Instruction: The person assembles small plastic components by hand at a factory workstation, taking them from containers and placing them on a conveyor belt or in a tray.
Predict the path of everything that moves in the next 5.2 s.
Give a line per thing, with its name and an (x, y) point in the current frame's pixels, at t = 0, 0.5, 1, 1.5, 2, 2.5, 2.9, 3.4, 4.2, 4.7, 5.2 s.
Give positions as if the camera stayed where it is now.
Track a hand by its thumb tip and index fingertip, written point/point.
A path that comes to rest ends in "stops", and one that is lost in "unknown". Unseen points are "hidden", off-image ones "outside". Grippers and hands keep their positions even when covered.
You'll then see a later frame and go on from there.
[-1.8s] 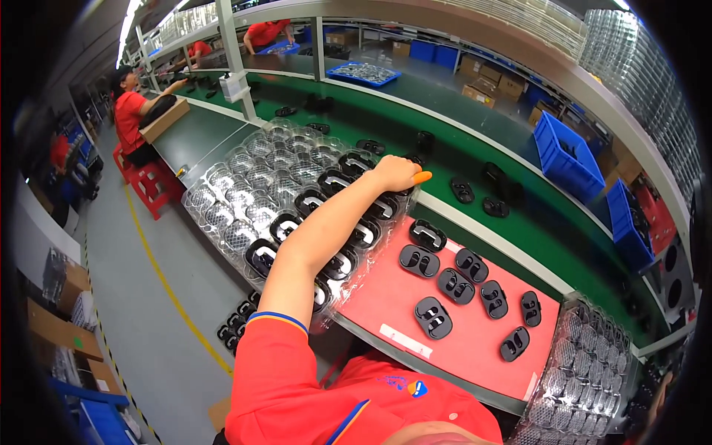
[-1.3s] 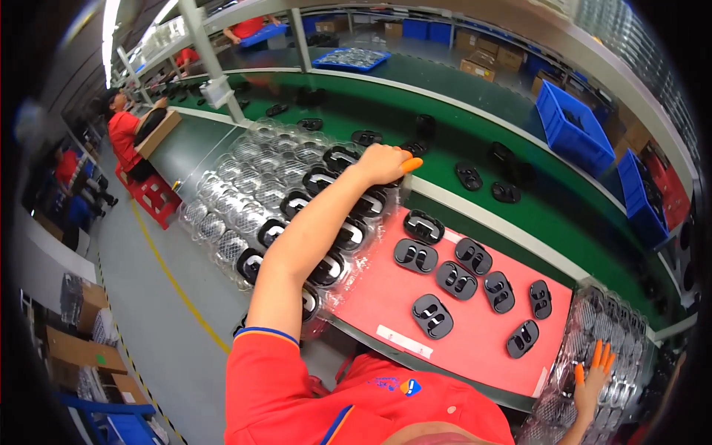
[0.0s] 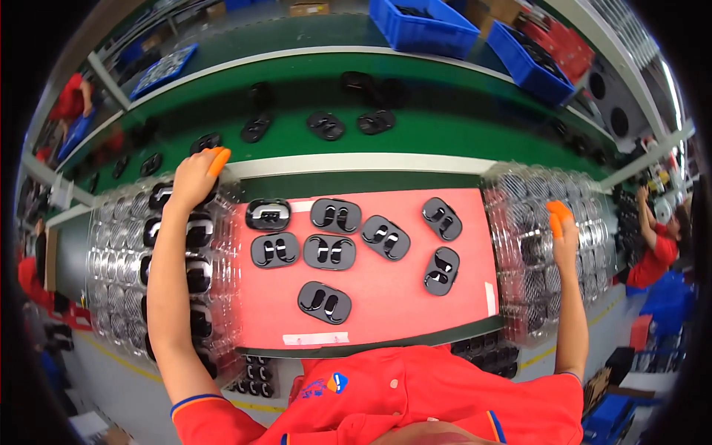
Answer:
clear plastic tray: (547, 247) (552, 227) stops
dark earbud case insert: (376, 121) (376, 121) (343, 125) (399, 120) (494, 146) (568, 178) (554, 189) (556, 187) stops
dark earbud case insert: (326, 126) (326, 126) (326, 126) (326, 126) (360, 140) (540, 185) stops
dark earbud case insert: (257, 128) (257, 128) (257, 128) (276, 132) (302, 139) (520, 181) (516, 184) stops
dark earbud case insert: (207, 144) (207, 144) (207, 144) (207, 144) (207, 144) (207, 144) (207, 144) (255, 139) (290, 124) (344, 87) (338, 103)
glossy black case shell: (268, 215) (268, 215) (268, 215) (268, 215) (268, 215) (268, 215) (268, 215) (268, 215) (268, 215) (269, 218) (280, 97)
left hand: (224, 157)/(222, 153) (230, 157)/(225, 158) (235, 157)/(232, 146) (293, 130)/(283, 114) (313, 149)/(317, 124) (510, 200)/(522, 183) (422, 160)/(431, 142) (245, 148)/(248, 126) (293, 147)/(269, 114) (247, 206)/(247, 198) (263, 85)/(273, 85)
right hand: (550, 218)/(550, 205) (400, 129)/(365, 118) (343, 137)/(351, 118) (396, 139)/(395, 122) (389, 146)/(375, 128) (554, 178)/(558, 162) (561, 168)/(568, 174) (555, 168)/(558, 165) (299, 123)/(288, 108) (371, 79)/(341, 77) (362, 92)/(337, 93)

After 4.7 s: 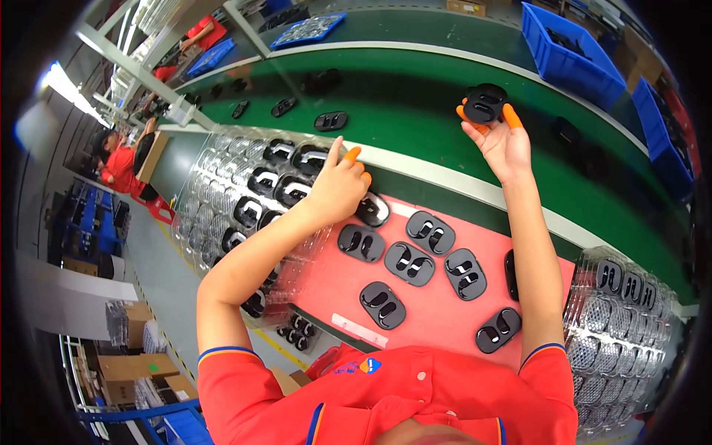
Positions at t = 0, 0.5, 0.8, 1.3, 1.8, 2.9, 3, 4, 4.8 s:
dark earbud case insert: (484, 103) (480, 117) (478, 116) (460, 122) (461, 110) (552, 175) stops
dark earbud case insert: (330, 121) (330, 121) (330, 121) (330, 121) (330, 121) (385, 133) (391, 133) (415, 108) (408, 102)
glossy black case shell: (370, 208) (413, 99) (441, 109) (451, 118) (434, 100) (534, 150) stops
glossy black case shell: (279, 151) (279, 151) (279, 151) (279, 151) (279, 151) (253, 130) (251, 124) (404, 105) (385, 92)
left hand: (356, 188)/(359, 181) (401, 79)/(411, 82) (416, 97)/(440, 104) (451, 120)/(449, 109) (430, 102)/(437, 90) (249, 119)/(252, 122) (244, 112)/(255, 113) (416, 112)/(398, 92) (376, 84)/(384, 77)
right hand: (509, 106)/(481, 95) (499, 116)/(474, 109) (492, 116)/(476, 109) (463, 128)/(462, 112) (482, 122)/(476, 108) (401, 138)/(404, 127) (403, 136)/(409, 126) (423, 113)/(424, 92) (429, 106)/(435, 88)

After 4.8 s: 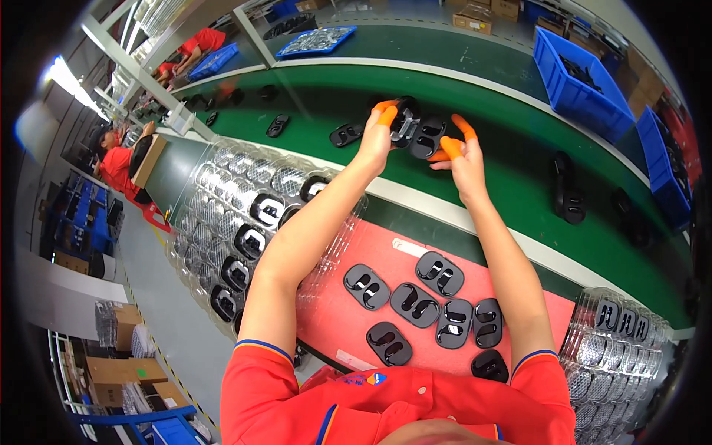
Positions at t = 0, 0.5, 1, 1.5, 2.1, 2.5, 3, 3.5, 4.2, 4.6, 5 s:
dark earbud case insert: (427, 137) (447, 147) (545, 197) stops
dark earbud case insert: (346, 135) (346, 135) (346, 135) (328, 195) (372, 169) (369, 166) (380, 157) (410, 170) (492, 183) stops
dark earbud case insert: (277, 126) (277, 126) (277, 126) (277, 126) (277, 126) (277, 126) (277, 126) (277, 126) (341, 128) (403, 183) (414, 168)
glossy black case shell: (403, 122) (426, 135) (536, 180) stops
glossy black case shell: (316, 189) (316, 189) (316, 189) (312, 128) (413, 140) (408, 143) (377, 145) (402, 156) (477, 171) stops
left hand: (391, 110)/(400, 103) (368, 143)/(367, 121) (306, 186)/(294, 168) (295, 103)/(336, 108) (431, 146)/(418, 120) (433, 156)/(421, 118) (385, 125)/(385, 116) (412, 149)/(407, 132) (340, 137)/(334, 121) (384, 188)/(408, 145) (282, 224)/(281, 181)
right hand: (445, 139)/(451, 119) (457, 148)/(464, 133) (388, 164)/(378, 137) (406, 176)/(410, 157) (439, 143)/(443, 121) (436, 146)/(442, 122) (424, 160)/(421, 148) (430, 165)/(431, 156) (408, 186)/(406, 177) (411, 175)/(405, 158) (415, 173)/(420, 147)

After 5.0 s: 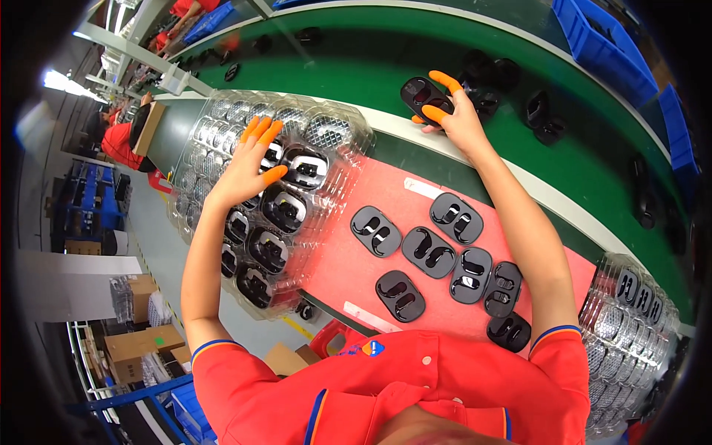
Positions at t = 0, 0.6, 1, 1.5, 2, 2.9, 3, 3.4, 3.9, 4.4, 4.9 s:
dark earbud case insert: (426, 98) (426, 96) (440, 86) (436, 74) (426, 77) (285, 73) stops
glossy black case shell: (305, 167) (261, 105) (413, 68) (430, 68) (421, 71) (315, 57) (314, 56) (310, 59) (303, 64) (296, 70) (280, 75)
left hand: (284, 168)/(280, 123) (237, 79)/(269, 82) (403, 68)/(397, 54) (430, 96)/(418, 56) (434, 102)/(431, 58) (325, 56)/(323, 51) (326, 58)/(326, 50) (341, 62)/(333, 52) (346, 60)/(325, 47) (352, 58)/(343, 60) (356, 63)/(346, 63)
right hand: (428, 110)/(432, 82) (426, 97)/(427, 78) (451, 87)/(444, 73) (449, 88)/(448, 65) (443, 92)/(443, 73) (427, 121)/(418, 113) stops

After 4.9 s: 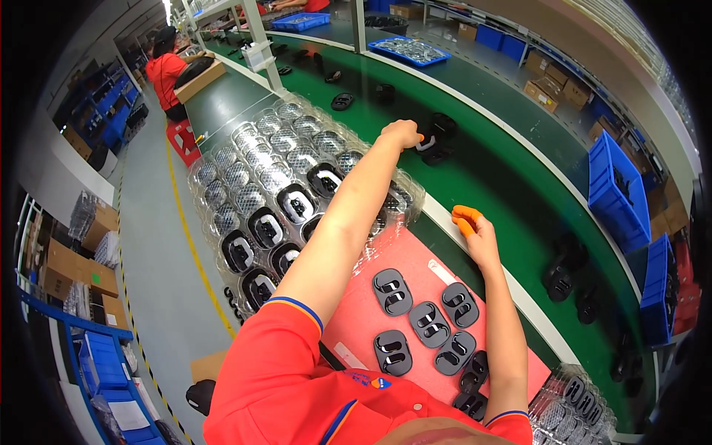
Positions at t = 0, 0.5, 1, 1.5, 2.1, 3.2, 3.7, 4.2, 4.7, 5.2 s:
dark earbud case insert: (392, 293) (392, 293) (392, 293) (392, 293) (392, 293) (392, 293) (392, 293) (392, 293) (396, 291) (409, 266)
glossy black case shell: (426, 144) (451, 157) stops
glossy black case shell: (325, 180) (325, 180) (325, 180) (325, 180) (325, 180) (325, 180) (325, 180) (325, 180) (325, 180) (305, 153)
left hand: (421, 141)/(412, 135) (423, 142)/(413, 139) (421, 143)/(414, 141) (421, 143)/(414, 140) (422, 141)/(418, 138) (424, 141)/(422, 139) (425, 140)/(423, 135) (380, 144)/(384, 126) (300, 164)/(296, 154) (309, 126)/(304, 129)
right hand: (460, 222)/(456, 211) (462, 223)/(456, 212) (461, 224)/(456, 212) (459, 224)/(456, 213) (459, 223)/(456, 213) (460, 223)/(457, 212) (459, 224)/(456, 212) (461, 226)/(458, 213) (391, 300)/(398, 263) (424, 277)/(417, 233)

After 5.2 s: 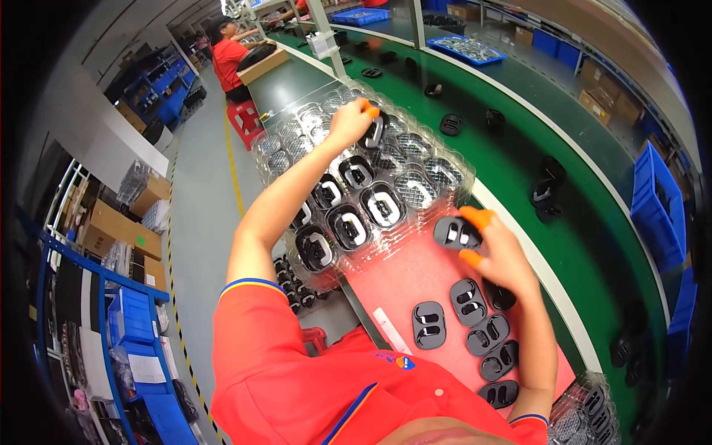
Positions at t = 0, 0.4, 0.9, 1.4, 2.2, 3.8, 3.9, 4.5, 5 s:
dark earbud case insert: (457, 234) (546, 200) (541, 191) (546, 195) (590, 205) stops
dark earbud case insert: (451, 125) (451, 125) (451, 125) (451, 125) (451, 125) (541, 203) (540, 203) (551, 199) (546, 203)
glossy black case shell: (372, 129) (505, 159) (540, 183) (543, 189) (582, 190) stops
glossy black case shell: (356, 172) (356, 172) (356, 172) (356, 172) (356, 172) (382, 118) (400, 120) (524, 188) (524, 193)
left hand: (376, 109)/(370, 112) (509, 138)/(514, 151) (546, 204)/(538, 170) (536, 214)/(543, 176) (510, 136)/(502, 128) (374, 95)/(391, 110) (388, 94)/(411, 112) (524, 180)/(520, 168) (524, 208)/(527, 172)
right hand: (469, 256)/(468, 211) (567, 198)/(556, 185) (552, 202)/(553, 187) (547, 205)/(546, 191) (510, 210)/(504, 203) (538, 207)/(521, 198) (536, 207)/(520, 197) (531, 202)/(536, 189) (528, 204)/(531, 192)

